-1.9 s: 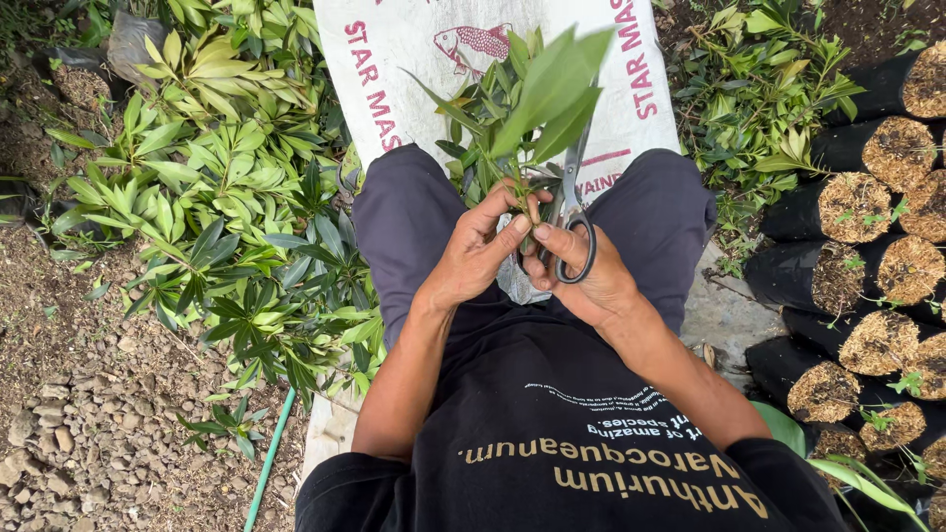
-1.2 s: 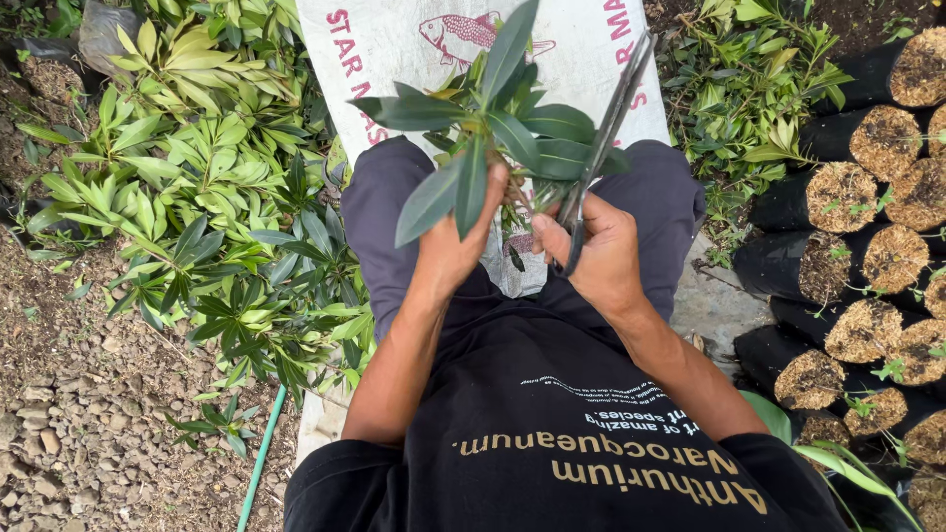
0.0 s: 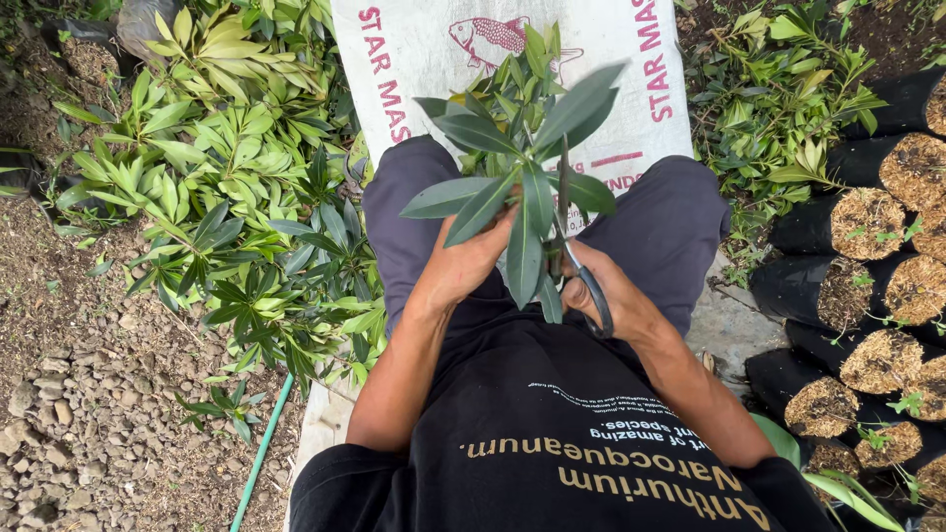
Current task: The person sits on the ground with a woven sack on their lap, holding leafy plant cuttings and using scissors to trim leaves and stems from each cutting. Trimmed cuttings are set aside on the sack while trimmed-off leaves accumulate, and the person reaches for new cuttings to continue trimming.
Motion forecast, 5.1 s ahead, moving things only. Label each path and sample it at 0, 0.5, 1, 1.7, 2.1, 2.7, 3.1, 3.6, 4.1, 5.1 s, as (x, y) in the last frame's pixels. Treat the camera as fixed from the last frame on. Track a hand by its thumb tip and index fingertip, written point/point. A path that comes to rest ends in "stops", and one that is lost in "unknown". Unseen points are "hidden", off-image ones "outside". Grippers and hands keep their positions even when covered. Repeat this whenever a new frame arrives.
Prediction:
metal scissors with black handles: (563, 233) (586, 235) (565, 212) (536, 221) (584, 183) (535, 264) (533, 239) (545, 253) (554, 238) (537, 250)
leafy cutting with dark green leaves: (520, 163) (461, 146) (498, 156) (515, 161) (498, 161) (422, 147) (443, 147) (481, 175) (438, 193) (403, 202)
left hand: (519, 208)/(526, 195) (473, 178)/(481, 171) (500, 201)/(491, 201) (480, 204)/(479, 196) (487, 205)/(482, 202) (443, 161)/(445, 157) (451, 171)/(452, 168) (487, 190)/(477, 183) (461, 178)/(451, 166) (441, 194)/(424, 183)
right hand: (577, 293)/(538, 255) (563, 284)/(615, 246) (549, 258)/(601, 268) (509, 261)/(546, 187) (562, 223)/(565, 241) (527, 316)/(535, 300) (530, 287)/(541, 305) (528, 282)/(552, 285) (527, 305)/(580, 268) (524, 302)/(550, 296)

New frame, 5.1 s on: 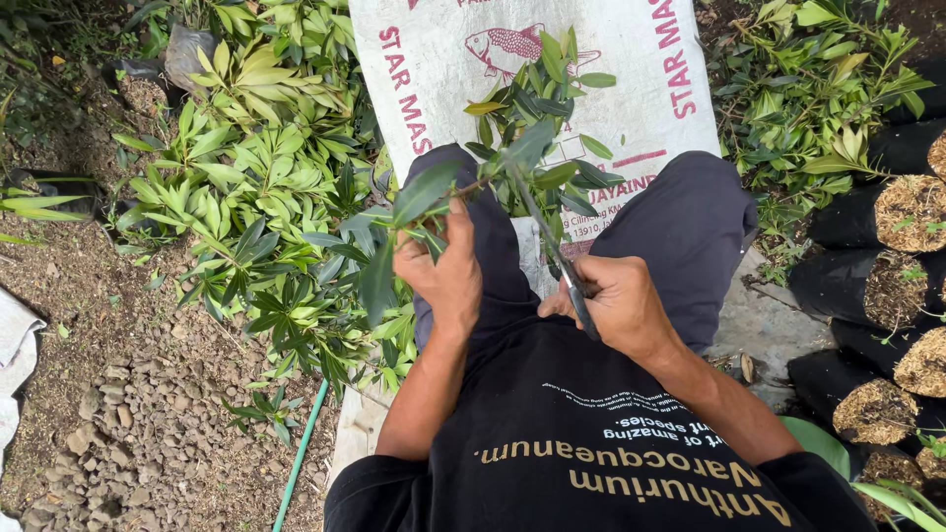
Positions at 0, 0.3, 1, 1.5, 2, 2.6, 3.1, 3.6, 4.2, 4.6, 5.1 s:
metal scissors with black handles: (554, 251) (556, 241) (642, 229) (821, 223) (734, 188) (595, 215) (584, 264) (584, 257) (586, 259) (565, 251) (581, 231)
leafy cutting with dark green leaves: (421, 210) (406, 212) (578, 235) hidden hidden hidden hidden hidden hidden hidden hidden
leafy cutting with long light and dark leaves: hidden hidden hidden hidden (364, 266) (361, 165) (526, 177) (527, 174) (455, 162) (465, 166) (454, 160)
left hand: (457, 201)/(440, 191) (453, 204)/(438, 195) (578, 248)/(565, 218) (339, 286)/(336, 274) (384, 282)/(363, 256) (375, 176)/(377, 161) (526, 198)/(526, 196) (527, 198)/(526, 204) (475, 163)/(484, 159) (504, 183)/(504, 165) (479, 173)/(476, 160)
right hand: (542, 303)/(569, 297) (536, 301)/(580, 269) (611, 246)/(615, 241) (804, 189)/(795, 189) (705, 192)/(710, 196) (572, 277)/(571, 254) (583, 313)/(571, 288) (590, 311)/(573, 287) (602, 318)/(571, 305) (651, 283)/(558, 321) (669, 270)/(583, 323)

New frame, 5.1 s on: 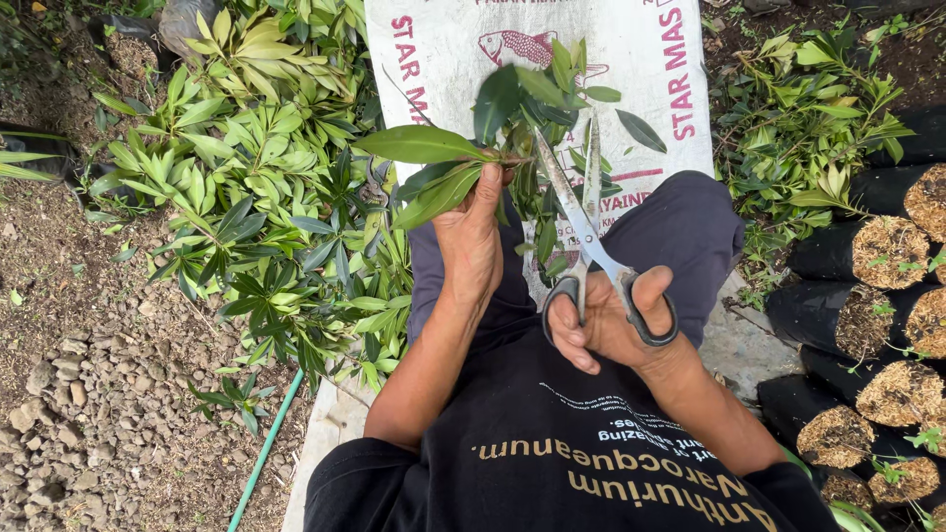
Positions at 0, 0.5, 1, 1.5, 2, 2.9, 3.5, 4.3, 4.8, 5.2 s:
metal scissors with black handles: (588, 241) (574, 273) (585, 200) (599, 220) (602, 268) (593, 241) (597, 234) (595, 212) (643, 209) (803, 243)
leafy cutting with long light and dark leaves: (466, 155) (523, 188) (538, 230) (541, 193) (480, 126) (515, 157) (495, 191) (513, 196) (597, 183) hidden
left hand: (490, 171)/(488, 158) (505, 199)/(507, 186) (533, 229)/(538, 221) (555, 220)/(559, 232) (486, 146)/(501, 138) (516, 197)/(523, 195) (493, 212)/(485, 209) (513, 212)/(521, 222) (581, 229)/(582, 197) (372, 241)/(368, 230)
right hand: (675, 287)/(580, 334) (566, 310)/(574, 292) (562, 237)/(553, 255) (578, 226)/(597, 228) (573, 302)/(575, 266) (563, 295)/(597, 264) (592, 288)/(585, 287) (562, 262)/(555, 253) (613, 233)/(623, 242) (813, 216)/(797, 227)

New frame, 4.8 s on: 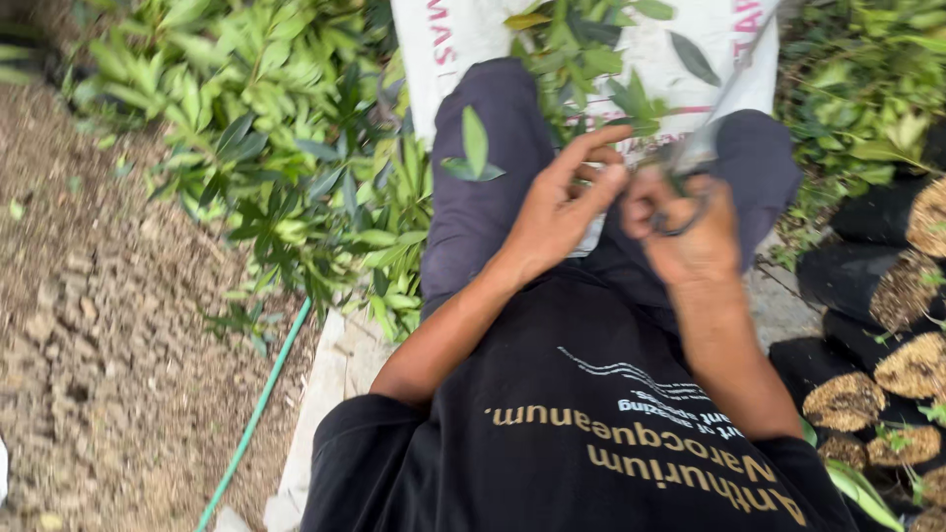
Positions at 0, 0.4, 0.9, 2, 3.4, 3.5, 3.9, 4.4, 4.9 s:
metal scissors with black handles: (687, 155) (857, 202) (809, 165) (601, 212) (608, 142) (686, 99) (682, 116) (638, 158) (595, 212)
leafy cutting with light green leaves: hidden (419, 181) (412, 173) (605, 79) (600, 56) (620, 30) (572, 61) (608, 72) (601, 72)
left hand: (618, 175)/(622, 138) (381, 173)/(376, 160) (412, 188)/(399, 180) (583, 122)/(576, 127) (556, 107)/(536, 75) (509, 97)/(475, 65) (576, 144)/(579, 130) (575, 125)/(580, 122) (574, 139)/(561, 138)
right hand: (649, 180)/(658, 191) (874, 172)/(854, 185) (794, 160)/(769, 183) (579, 239)/(576, 229) (578, 156)/(584, 151) (620, 147)/(612, 142) (654, 169)/(616, 161) (621, 185)/(596, 180) (586, 247)/(562, 234)

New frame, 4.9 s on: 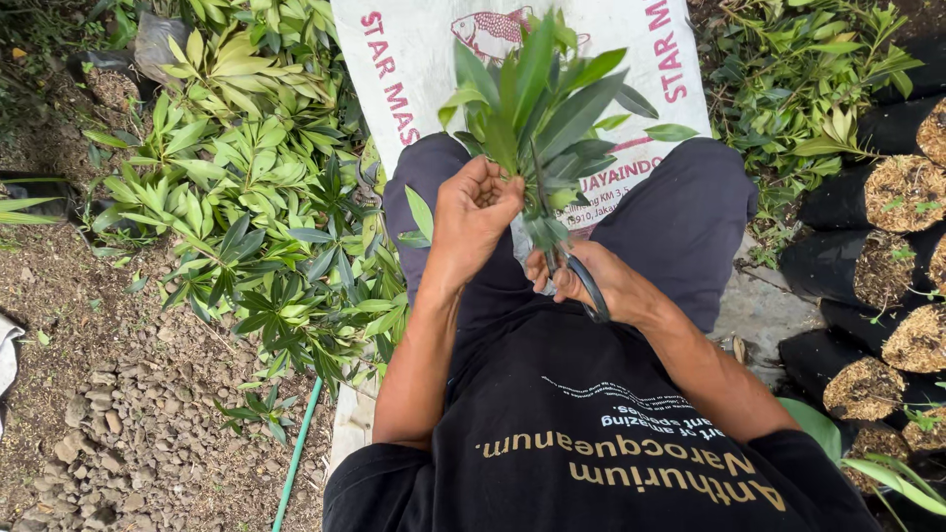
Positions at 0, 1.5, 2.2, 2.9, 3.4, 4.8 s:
metal scissors with black handles: (557, 244) (559, 210) (554, 216) (585, 244) (550, 205) (612, 207)
leafy cutting with light green leaves: (529, 126) (540, 148) (514, 157) (449, 145) (490, 208) (511, 148)
left hand: (524, 184)/(512, 186) (525, 196)/(509, 186) (507, 206)/(522, 190) (471, 153)/(462, 138) (510, 189)/(496, 172) (487, 199)/(490, 174)
right hand: (553, 277)/(535, 269) (560, 246)/(550, 257) (552, 255)/(553, 262) (556, 298)/(601, 260) (529, 259)/(581, 229) (598, 264)/(651, 218)

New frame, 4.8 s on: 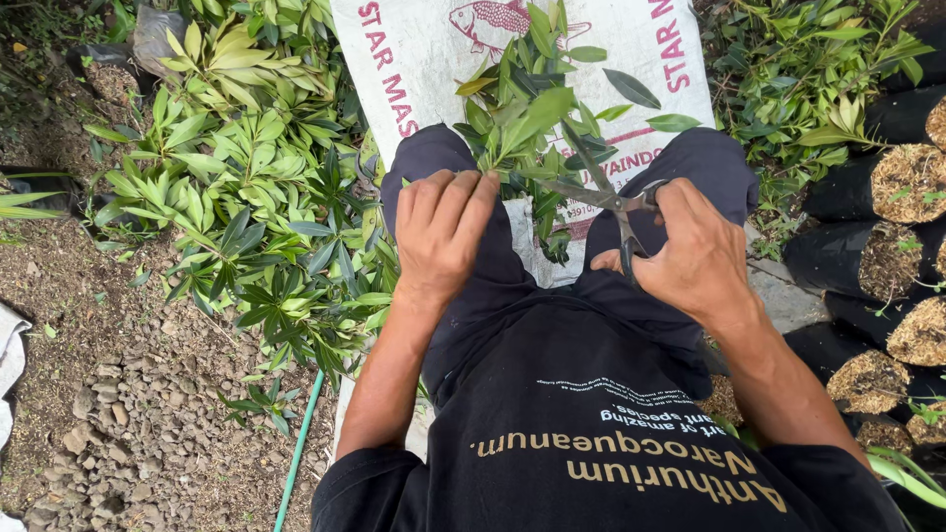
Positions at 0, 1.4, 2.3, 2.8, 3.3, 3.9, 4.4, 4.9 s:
metal scissors with black handles: (613, 202) (574, 220) (558, 234) (552, 226) (802, 116) (660, 172) (634, 174) (611, 132)
leafy cutting with light green leaves: (510, 145) (549, 207) (517, 243) (524, 211) hidden hidden hidden hidden
small leafy sprig with pale green leaves: hidden hidden hidden hidden hidden hidden (392, 262) (485, 230)
left hand: (486, 196)/(489, 171) (541, 209)/(544, 200) (492, 175)/(509, 162) (513, 192)/(520, 185) (463, 223)/(429, 180) (365, 238)/(353, 226) (415, 266)/(409, 259) (491, 197)/(484, 188)
right hand: (598, 260)/(652, 214) (568, 286)/(613, 251) (544, 292)/(577, 255) (536, 271)/(538, 264) (764, 112)/(760, 127) (623, 185)/(641, 204) (611, 188)/(617, 202) (572, 204)/(571, 187)

